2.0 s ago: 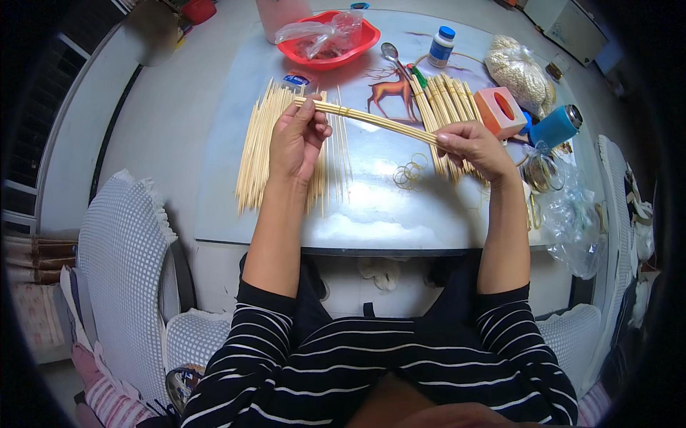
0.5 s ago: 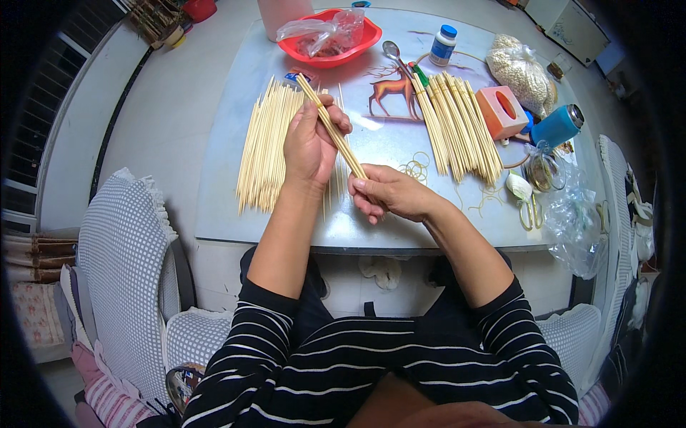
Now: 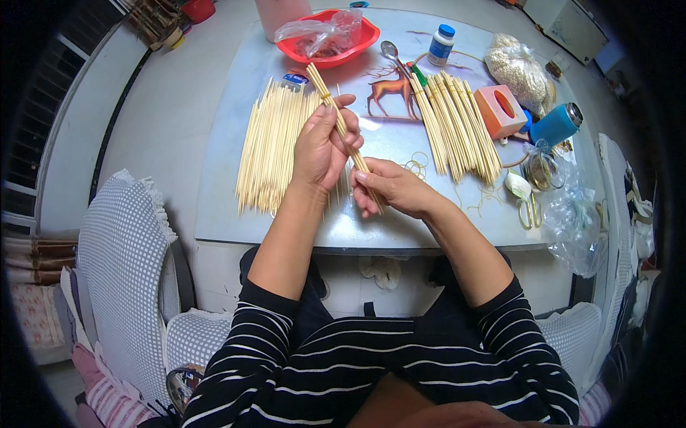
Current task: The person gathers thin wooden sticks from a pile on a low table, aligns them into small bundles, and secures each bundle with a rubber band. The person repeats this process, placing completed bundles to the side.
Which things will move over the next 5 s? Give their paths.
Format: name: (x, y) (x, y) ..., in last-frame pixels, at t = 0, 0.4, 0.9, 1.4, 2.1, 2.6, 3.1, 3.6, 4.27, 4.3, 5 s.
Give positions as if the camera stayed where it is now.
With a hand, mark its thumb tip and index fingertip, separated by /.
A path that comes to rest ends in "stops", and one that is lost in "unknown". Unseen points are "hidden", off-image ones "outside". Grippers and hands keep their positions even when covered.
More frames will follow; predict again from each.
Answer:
banded bundle of wooden sticks: (345, 137) (378, 162) (384, 169) (386, 171) (381, 168) (380, 168) (381, 168) (383, 164) (392, 151) (391, 151) (368, 169)
left hand: (330, 104)/(351, 98) (388, 138)/(388, 110) (398, 143)/(398, 119) (397, 143)/(399, 119) (398, 148)/(398, 117) (398, 148)/(397, 117) (397, 144)/(397, 117) (396, 140)/(398, 112) (395, 157)/(412, 124) (393, 156)/(411, 124) (386, 143)/(384, 121)
right hand: (357, 170)/(356, 184) (399, 136)/(403, 126) (403, 136)/(404, 127) (410, 133)/(408, 127) (403, 136)/(411, 131) (413, 130)/(418, 125) (412, 125)/(414, 130) (447, 108)/(438, 132) (432, 114)/(425, 116) (431, 115)/(424, 116) (419, 131)/(407, 114)

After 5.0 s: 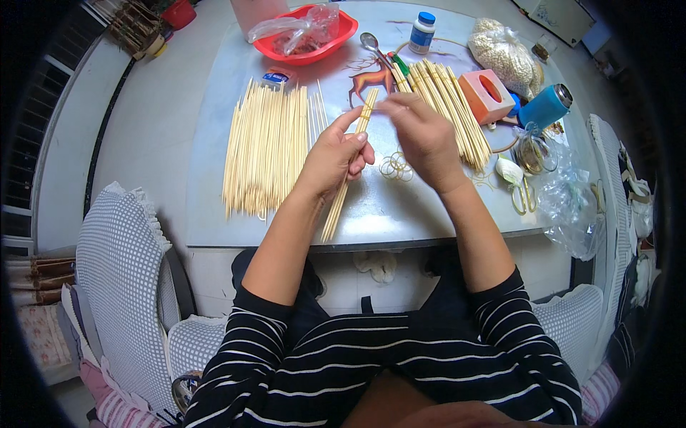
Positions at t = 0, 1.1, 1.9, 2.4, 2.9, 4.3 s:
banded bundle of wooden sticks: (349, 164) (409, 102) (494, 83) (468, 106) (474, 106) (474, 106)
bunch of thin wooden sticks: hidden (314, 140) (314, 140) (314, 140) (312, 143) (309, 127)
left hand: (367, 135)/(365, 113) (371, 144)/(374, 157) (331, 142)/(308, 134) (332, 147)/(300, 138) (311, 141)/(296, 138) (318, 113)/(318, 120)
right hand: (401, 121)/(386, 105) (383, 121)/(383, 120) (505, 81)/(504, 77) (466, 116)/(478, 112) (385, 131)/(391, 128) (389, 113)/(386, 117)

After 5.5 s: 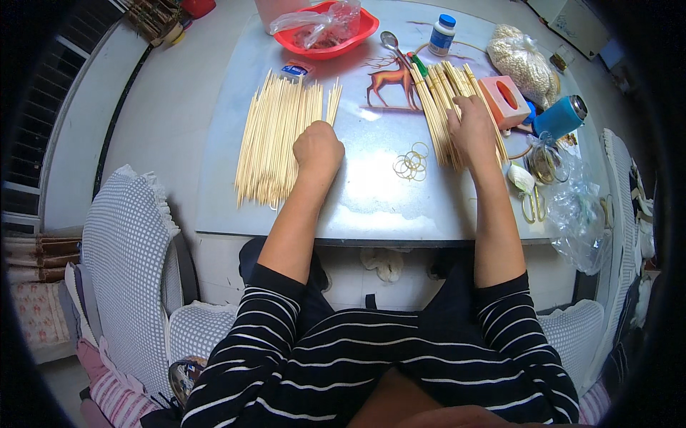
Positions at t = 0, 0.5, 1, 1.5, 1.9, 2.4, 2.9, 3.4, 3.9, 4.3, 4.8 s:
bunch of thin wooden sticks: (324, 144) (322, 135) (382, 139) (380, 137) (382, 137) (382, 138) (381, 137) (406, 142) (404, 146) (376, 117) (335, 114)
left hand: (328, 141)/(322, 140) (323, 132)/(317, 135) (393, 135)/(395, 152) (391, 139)/(396, 151) (391, 139)/(397, 153) (389, 137)/(399, 144) (391, 134)/(400, 145) (417, 156)/(425, 143) (411, 162)/(422, 146) (388, 120)/(391, 134) (346, 100)/(348, 122)
right hand: (451, 111)/(458, 103) (419, 119)/(422, 111) (392, 120)/(382, 125) (395, 121)/(391, 126) (395, 122)/(391, 125) (395, 121)/(393, 124) (397, 121)/(394, 122) (392, 115)/(375, 133) (389, 135)/(375, 147) (417, 112)/(398, 105) (427, 138)/(426, 137)

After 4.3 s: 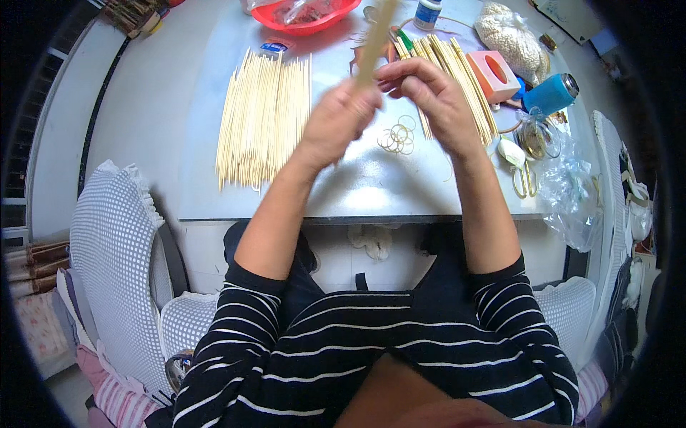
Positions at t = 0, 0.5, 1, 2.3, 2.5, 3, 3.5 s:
bunch of thin wooden sticks: (360, 88) (316, 87) (335, 103) (349, 113) (342, 108) (347, 109) (364, 112)
thin yellow rubber band: hidden hidden (410, 97) (381, 126) (372, 115) (377, 101) (405, 83)
left hand: (373, 90)/(376, 105) (327, 72)/(331, 95) (360, 95)/(357, 107) (376, 110)/(372, 119) (369, 103)/(364, 113) (372, 101)/(368, 116) (369, 97)/(362, 136)
right hand: (404, 81)/(383, 75) (413, 111)/(412, 110) (408, 96)/(410, 100) (383, 109)/(387, 115) (373, 106)/(374, 109) (400, 86)/(385, 93) (407, 82)/(403, 56)

